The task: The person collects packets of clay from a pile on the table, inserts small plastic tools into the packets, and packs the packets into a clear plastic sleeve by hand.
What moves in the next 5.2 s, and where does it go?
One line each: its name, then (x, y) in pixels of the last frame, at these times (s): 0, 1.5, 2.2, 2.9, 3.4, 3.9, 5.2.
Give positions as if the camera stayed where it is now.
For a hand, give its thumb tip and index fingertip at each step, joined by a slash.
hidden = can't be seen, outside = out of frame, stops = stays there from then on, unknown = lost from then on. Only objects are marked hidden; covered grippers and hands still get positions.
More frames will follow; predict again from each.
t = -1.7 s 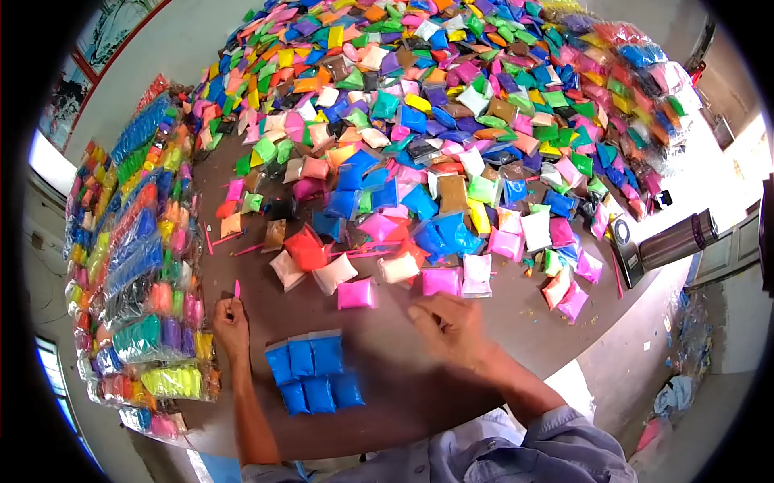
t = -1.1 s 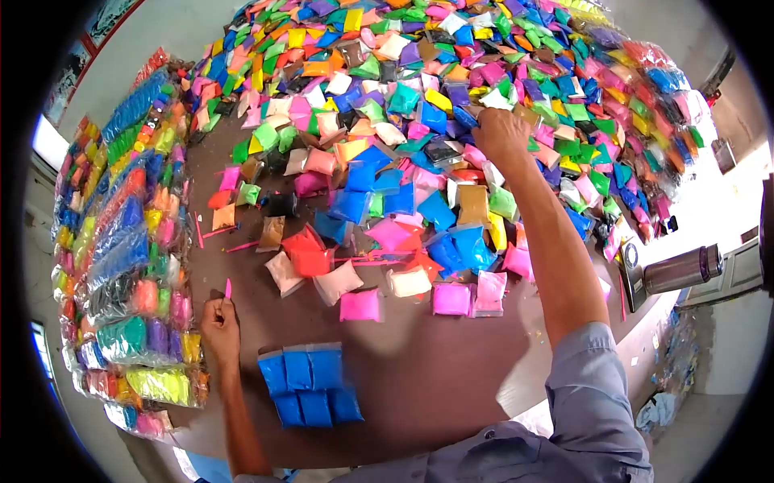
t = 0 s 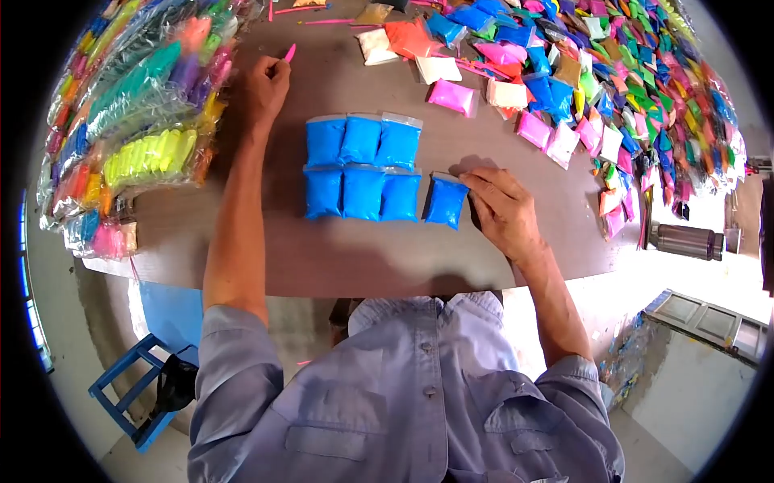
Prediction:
pink plastic clay knife: (290, 54) (283, 59) (279, 60) (274, 62) (273, 62) (280, 58) (285, 56)
deep blue clay packet: (445, 200) (546, 125) (522, 122) stops
left hand: (283, 62)/(277, 65) (277, 64)/(272, 73) (272, 67)/(269, 75) (268, 69)/(265, 79) (268, 71)/(264, 79) (274, 66)/(270, 76) (279, 64)/(278, 70)
right hand: (477, 194)/(464, 180) (564, 146)/(577, 124) (623, 106)/(629, 100) (612, 87)/(613, 80) (549, 59)/(546, 48) (570, 85)/(579, 71) (529, 30)/(536, 21)

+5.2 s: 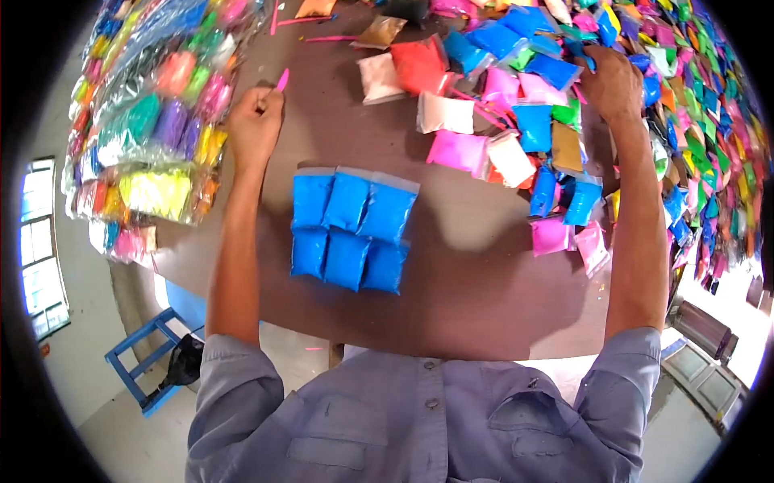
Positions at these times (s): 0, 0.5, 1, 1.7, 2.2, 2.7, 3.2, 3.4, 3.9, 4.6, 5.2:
pink plastic clay knife: (283, 81) (283, 80) (285, 79) (280, 82) (281, 81) (281, 81) (278, 74) (388, 133) (457, 234) (453, 191) (441, 193)
light blue clay packet: (588, 63) (591, 135) (425, 258) (414, 253) (475, 245) (585, 203) stops
left hand: (277, 92)/(277, 97) (275, 89)/(272, 93) (276, 90)/(272, 91) (275, 94)/(274, 95) (274, 90)/(273, 92) (273, 91)/(272, 94) (269, 86)/(272, 95) (359, 151)/(358, 151) (405, 223)/(402, 210) (275, 212)/(276, 234) (563, 152)/(547, 108)
right hand: (580, 57)/(590, 46) (614, 151)/(601, 160) (442, 282)/(424, 273) (421, 275)/(400, 268) (491, 277)/(475, 266) (547, 311)/(554, 299) (466, 271)/(468, 254) (440, 248)/(429, 232) (478, 210)/(438, 220) (448, 214)/(449, 225) (444, 215)/(441, 219)

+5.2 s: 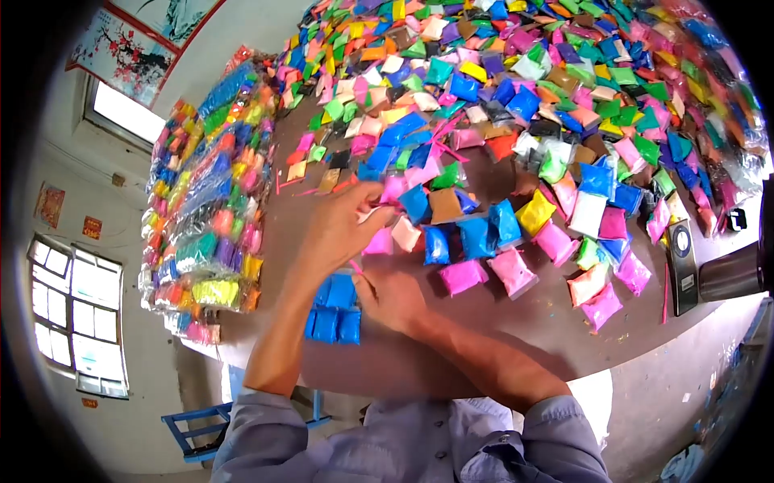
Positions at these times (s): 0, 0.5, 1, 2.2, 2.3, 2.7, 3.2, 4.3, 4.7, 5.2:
small royal blue clay packet: (418, 157) (468, 163) (494, 172) stops
royal blue clay packet: (410, 124) (410, 124) (414, 115) (392, 130) (396, 135) (407, 147) hidden hidden hidden hidden
left hand: (390, 212)/(378, 192) (470, 174)/(468, 146) (425, 116)/(412, 102) (382, 117)/(388, 123) (390, 121)/(391, 127) (433, 78)/(412, 75) (520, 70)/(509, 55) (540, 65)/(515, 35) (558, 100)/(571, 78) (471, 139)/(484, 113)
right hand: (355, 278)/(367, 285) (357, 282)/(365, 285) (355, 281)/(365, 285) (356, 283)/(367, 288) (355, 282)/(366, 287) (355, 278)/(364, 281) (361, 297)/(367, 289) (361, 299)/(366, 290) (359, 304)/(361, 296) (354, 281)/(365, 286)

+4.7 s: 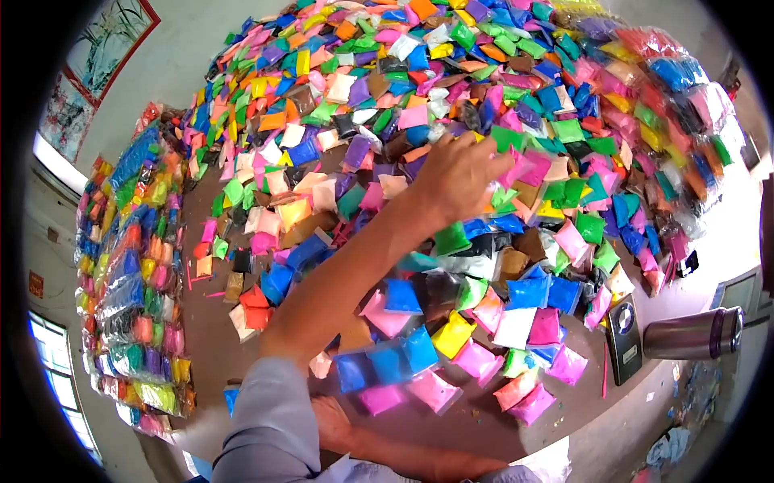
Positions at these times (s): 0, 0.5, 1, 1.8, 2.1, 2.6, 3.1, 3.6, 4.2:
pink plastic clay knife: hidden hidden hidden hidden hidden hidden (282, 388) (296, 397) (340, 456)
teal-blue clay packet: hidden (422, 139) (422, 139) (425, 144) (427, 143) (310, 192) (199, 428) (249, 445) (300, 437)
left hand: (484, 190)/(503, 161) (374, 266)/(387, 235) (369, 226)/(361, 190) (420, 159)/(411, 148) (432, 160)/(416, 151) (283, 185)/(317, 179) (200, 423)/(207, 415) (235, 450)/(247, 446) (284, 465)/(285, 450)
right hand: (288, 424)/(288, 414) (278, 407)/(289, 407) (276, 408)/(288, 407) (292, 417)/(291, 408) (286, 415)/(285, 407) (279, 408)/(292, 409) (283, 401)/(296, 404) (292, 409)/(307, 411) (335, 464)/(351, 469)

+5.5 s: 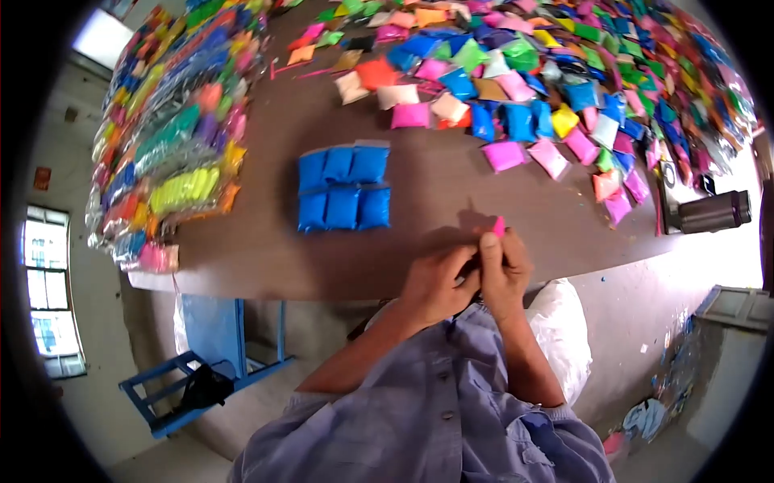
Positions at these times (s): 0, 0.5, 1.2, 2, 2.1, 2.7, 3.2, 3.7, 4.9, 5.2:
pink plastic clay knife: (498, 228) (396, 166) (294, 89) (292, 106) (291, 106) (287, 112) (285, 109) (287, 102) (284, 158) (286, 159)
bright blue clay packet: hidden hidden hidden hidden hidden outside outside outside (415, 194) (406, 221)
left hand: (481, 266)/(478, 251) (381, 192)/(378, 192) (285, 96)/(283, 101) (287, 106)/(285, 110) (287, 104)/(285, 108) (284, 109)/(283, 113) (283, 106)/(284, 113) (283, 102)/(285, 111) (274, 184)/(267, 183) (414, 243)/(410, 238)
right hand: (484, 236)/(478, 237) (472, 238)/(469, 234) (467, 163)/(468, 154) outside outside outside (465, 1)/outside outside (433, 207)/(430, 199) (423, 244)/(421, 231)

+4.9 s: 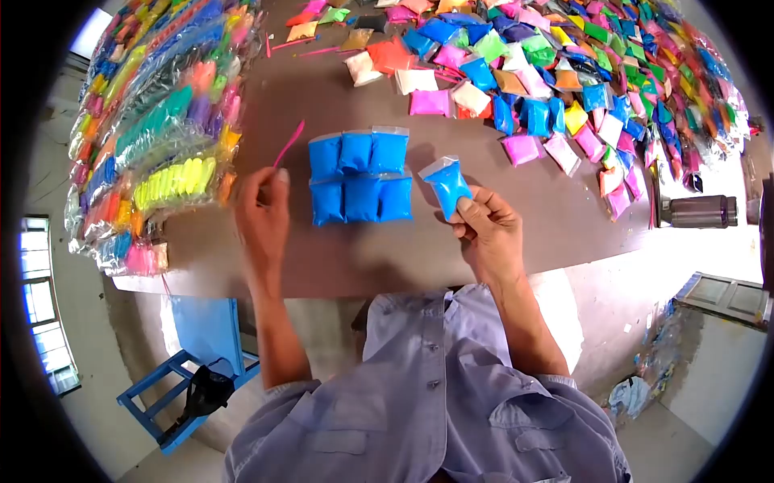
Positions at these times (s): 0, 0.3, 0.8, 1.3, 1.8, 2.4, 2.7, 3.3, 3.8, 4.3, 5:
pink plastic clay knife: (289, 144) (291, 144) (291, 144) (291, 144) (291, 144) (291, 144) (291, 144) (295, 136) (285, 135) (483, 204) hidden
bright blue clay packet: (447, 188) (440, 217) (465, 250) (458, 245) (460, 257) (501, 258) (524, 253) (547, 241) (552, 242) stops
left hand: (285, 175)/(275, 173) (446, 238)/(439, 232) (460, 249)/(452, 257) (451, 236)/(442, 247) (454, 227)/(446, 240) (498, 248)/(492, 237) (471, 234)/(472, 232) (281, 154)/(277, 144) (278, 144)/(274, 149) (472, 218)/(478, 205) (538, 244)/(538, 245)
right hand: (462, 201)/(458, 192) (453, 238)/(450, 225) (474, 242)/(464, 247) (462, 255)/(457, 235) (465, 266)/(458, 253) (502, 267)/(501, 242) (525, 267)/(528, 243) (561, 251)/(565, 235) (555, 263)/(562, 245) (530, 265)/(551, 248) (537, 261)/(552, 252)

